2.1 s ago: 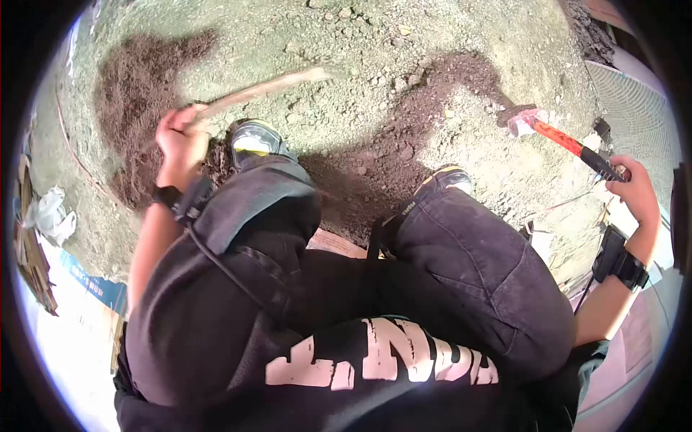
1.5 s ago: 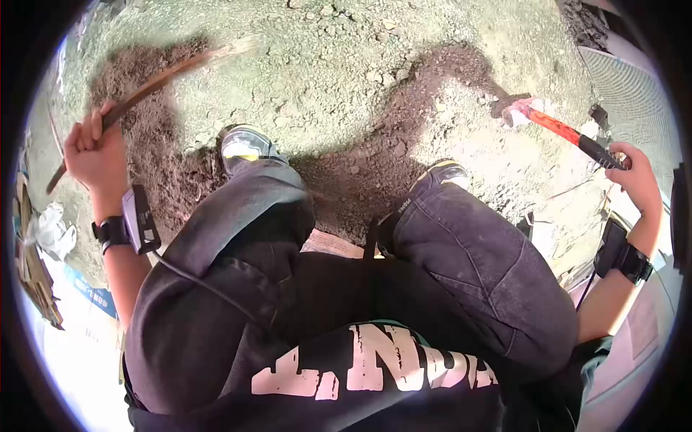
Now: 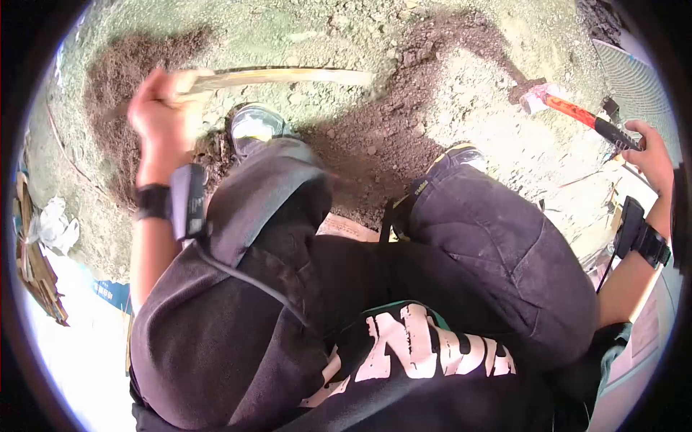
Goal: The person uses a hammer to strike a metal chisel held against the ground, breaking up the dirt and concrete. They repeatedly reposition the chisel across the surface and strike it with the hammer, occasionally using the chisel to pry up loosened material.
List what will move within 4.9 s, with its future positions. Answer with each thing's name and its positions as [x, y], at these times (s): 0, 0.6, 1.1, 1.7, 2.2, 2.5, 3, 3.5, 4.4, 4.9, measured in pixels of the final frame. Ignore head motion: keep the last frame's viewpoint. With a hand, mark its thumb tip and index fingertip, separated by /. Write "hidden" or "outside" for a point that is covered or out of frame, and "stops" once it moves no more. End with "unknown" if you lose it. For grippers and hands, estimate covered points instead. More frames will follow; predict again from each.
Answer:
long rusty metal chisel: [243, 77] [170, 61] [137, 49] [178, 82] [235, 46] [165, 65] [186, 57] [158, 150] [158, 75] [159, 87]
red sledgehammer with orange and black handle: [571, 109] [575, 113] [572, 116] [574, 120] [571, 116] [560, 128] [525, 61] [325, 52] [495, 83] [507, 57]
left hand: [157, 76]/[156, 87] [95, 92]/[95, 119] [83, 48]/[84, 83] [109, 108]/[115, 121] [158, 34]/[151, 68] [99, 77]/[99, 105] [103, 43]/[92, 89] [77, 186]/[83, 204] [100, 87]/[100, 116] [102, 110]/[107, 113]
right hand: [631, 158]/[629, 128] [631, 163]/[634, 132] [627, 169]/[633, 139] [623, 174]/[630, 149] [622, 171]/[626, 151] [580, 169]/[583, 157] [542, 97]/[556, 97] [343, 62]/[377, 57] [517, 104]/[522, 134] [521, 67]/[528, 42]

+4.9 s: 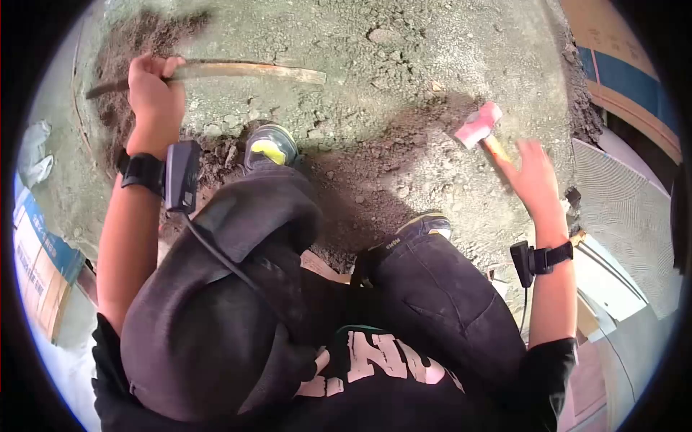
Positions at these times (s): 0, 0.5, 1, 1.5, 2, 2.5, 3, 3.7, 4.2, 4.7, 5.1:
long rusty metal chisel: [211, 69] [235, 62] [240, 51] [248, 57] [279, 59] [287, 92] [299, 64] [290, 58] [370, 95] [409, 159] [438, 154]
red sledgehammer with orange and black handle: [495, 149] [495, 147] [495, 147] [495, 147] [495, 147] [495, 147] [494, 146] [485, 147] stops
left hand: [150, 58]/[154, 65] [177, 28]/[160, 57] [176, 24]/[158, 55] [188, 28]/[170, 51] [207, 6]/[180, 34] [228, 66]/[214, 87] [240, 13]/[212, 41] [205, 18]/[179, 55] [354, 113]/[305, 113] [433, 192]/[414, 189] [480, 209]/[466, 193]
right hand: [505, 161]/[517, 143] [259, 79]/[264, 70] [270, 72]/[271, 60] [277, 63]/[276, 60] [303, 86]/[303, 75] [317, 100]/[313, 96] [501, 142]/[507, 129] [506, 184]/[516, 176] [508, 190]/[515, 179] [501, 175]/[507, 167] [499, 163]/[509, 168]

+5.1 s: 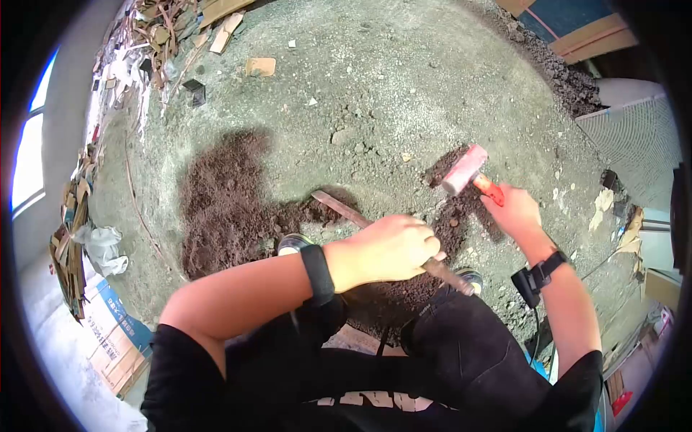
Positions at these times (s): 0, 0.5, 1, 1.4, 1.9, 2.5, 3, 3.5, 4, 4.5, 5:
long rusty metal chisel: [378, 230] [385, 204] [408, 197] [401, 204] [392, 194] [387, 191] [386, 193] [389, 190] [375, 202] [379, 251] [323, 196]
red sledgehammer with orange and black handle: [482, 183] [568, 217] [572, 244] [543, 238] [533, 229] [598, 228] [619, 242] [576, 236] [582, 227] [552, 226] [555, 218]
left hand: [443, 263]/[421, 253] [444, 232]/[435, 222] [445, 209]/[439, 202] [436, 215]/[437, 207] [427, 201]/[426, 198] [427, 198]/[412, 197] [425, 202]/[413, 199] [419, 197]/[422, 195] [431, 227]/[428, 219] [435, 303]/[432, 292] [383, 221]/[378, 207]
right hand: [489, 200]/[505, 199] [560, 237]/[568, 246] [561, 246]/[563, 236] [535, 241]/[534, 212] [508, 237]/[517, 204] [585, 234]/[576, 204] [625, 234]/[603, 223] [563, 248]/[572, 215] [599, 198]/[576, 214] [548, 203]/[546, 224] [548, 203]/[546, 223]

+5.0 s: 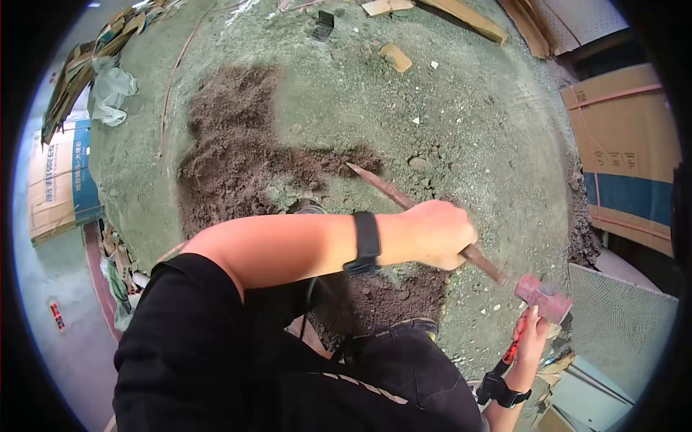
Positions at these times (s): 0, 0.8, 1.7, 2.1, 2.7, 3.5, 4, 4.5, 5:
long rusty metal chisel: [416, 211] [350, 167] [313, 134] [287, 147] [324, 133] [320, 140] [327, 137] [327, 137] [338, 140]
red sledgehammer with orange and black handle: [532, 318] [530, 327] [540, 293] [552, 279] hidden hidden outside hidden [325, 58]
left hand: [450, 258]/[452, 246] [370, 206]/[376, 198] [290, 86]/[277, 118] [245, 100]/[243, 131] [362, 125]/[324, 138] [344, 144]/[348, 128] [348, 143]/[334, 138] [347, 140]/[338, 136] [360, 144]/[347, 142]
right hand: [535, 305]/[525, 317] [528, 312]/[524, 313] [531, 288]/[530, 306] [543, 272]/[538, 289] unknown

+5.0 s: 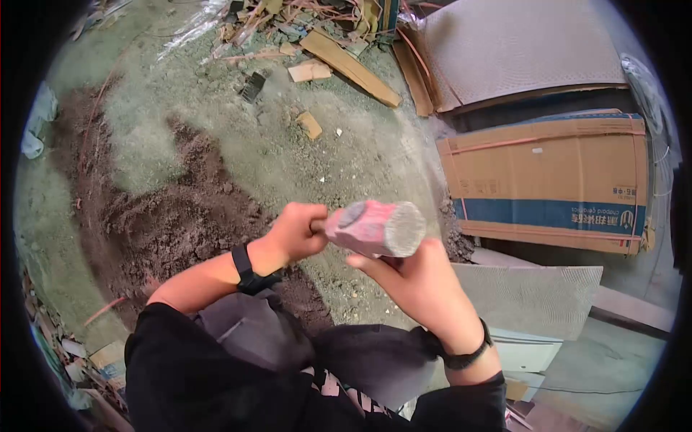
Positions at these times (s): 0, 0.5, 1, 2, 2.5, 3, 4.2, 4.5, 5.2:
long rusty metal chisel: [314, 226] [276, 210] [222, 204] [398, 250] [387, 272] [381, 279] [366, 301] [371, 289] [386, 289]
red sledgehammer with orange and black handle: [376, 235] [437, 229] [418, 294] [397, 326] [381, 328] [375, 329] [388, 328] [413, 329] [429, 326]
left hand: [327, 229]/[320, 228] [295, 207]/[280, 216] [186, 174]/[177, 188] [410, 252]/[401, 251] [396, 267]/[380, 274] [382, 294]/[363, 291] [388, 333]/[379, 327] [392, 310]/[386, 307] [394, 301]/[395, 299]
right hand: [358, 262]/[371, 244] [414, 238]/[418, 235] [409, 297]/[414, 305] [396, 339]/[398, 340] [379, 343]/[382, 338] [375, 343]/[379, 343] [382, 327]/[386, 326] [406, 324]/[409, 321] [421, 329]/[424, 317]

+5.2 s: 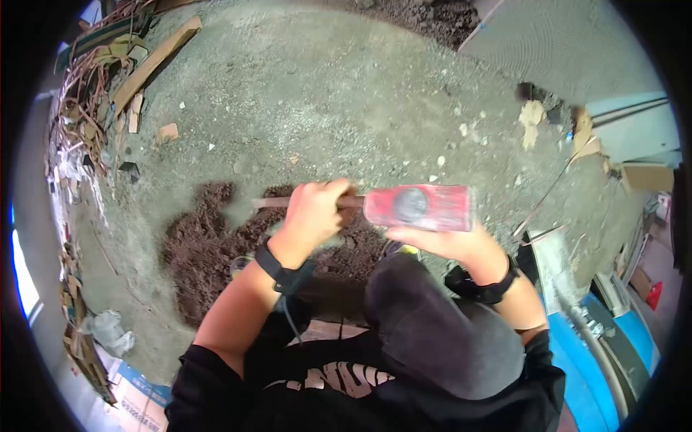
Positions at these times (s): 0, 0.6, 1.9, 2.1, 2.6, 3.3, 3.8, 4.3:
long rusty metal chisel: [305, 202] [298, 217] [278, 215] [285, 204] [303, 199] [305, 199] [296, 196] [294, 198]
red sledgehammer with orange and black handle: [419, 214] [458, 217] [479, 208] [475, 205] [447, 227] [533, 245] [417, 230] [420, 225]
left hand: [349, 200]/[343, 199] [346, 235]/[345, 229] [327, 234]/[322, 230] [334, 217]/[329, 210] [335, 208]/[339, 200] [347, 205]/[343, 201] [338, 208]/[338, 201] [338, 203]/[337, 195]
right hand: [392, 240]/[398, 202] [424, 249]/[434, 200] [449, 234]/[470, 187] [460, 224]/[468, 176] [396, 273]/[419, 218] [495, 296]/[504, 213] [404, 255]/[429, 210] [377, 254]/[404, 210]

